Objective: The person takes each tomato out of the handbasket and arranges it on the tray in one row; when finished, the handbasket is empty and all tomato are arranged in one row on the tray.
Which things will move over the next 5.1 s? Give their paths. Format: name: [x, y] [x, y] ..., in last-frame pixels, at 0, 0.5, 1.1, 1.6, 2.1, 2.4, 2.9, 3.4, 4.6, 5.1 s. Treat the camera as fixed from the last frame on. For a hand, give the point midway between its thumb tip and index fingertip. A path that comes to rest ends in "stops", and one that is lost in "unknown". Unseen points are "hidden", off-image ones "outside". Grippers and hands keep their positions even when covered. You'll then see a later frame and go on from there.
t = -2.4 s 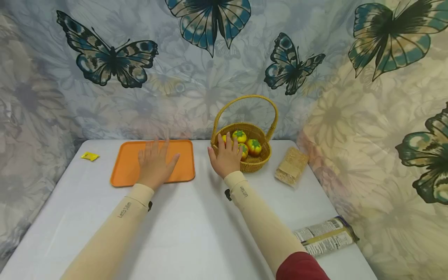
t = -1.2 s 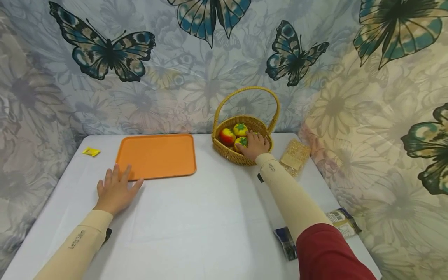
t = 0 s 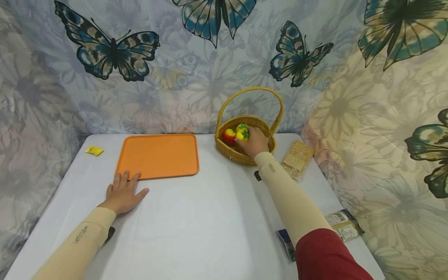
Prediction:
yellow-red tomato: [242, 135] [191, 136] [186, 145] stops
yellow-red tomato: [230, 137] [230, 137] [230, 137] [230, 137] [230, 137] [230, 137] [230, 137] [229, 136] [214, 137] [167, 141]
right hand: [246, 134] [195, 134] [190, 142] [191, 138] [210, 118] [242, 110] [244, 128] [235, 132] [217, 134] [170, 141]

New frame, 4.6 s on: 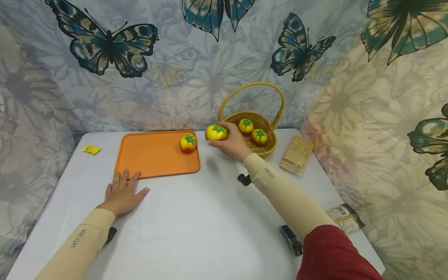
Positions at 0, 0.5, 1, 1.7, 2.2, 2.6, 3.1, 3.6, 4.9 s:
yellow-red tomato: [216, 134] [167, 139] [168, 143] [172, 144] stops
yellow-red tomato: [246, 127] [246, 127] [246, 127] [246, 127] [246, 127] [246, 127] [244, 125] [243, 120] [149, 138]
right hand: [219, 131] [170, 138] [170, 143] [191, 128] [248, 108] [249, 115] [248, 123] [247, 118] [149, 136]

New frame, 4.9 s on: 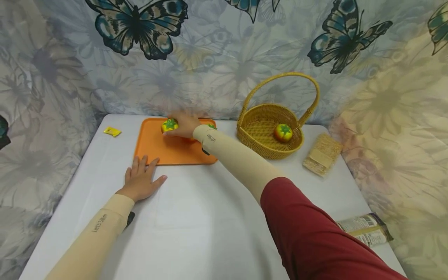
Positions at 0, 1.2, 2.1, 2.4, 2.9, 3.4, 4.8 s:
yellow-red tomato: [283, 133] [283, 133] [284, 129] [280, 128] [276, 128] [269, 116] [148, 130]
right hand: [170, 124] [202, 115] [288, 122] [285, 127] [282, 126] [269, 114] [149, 130]

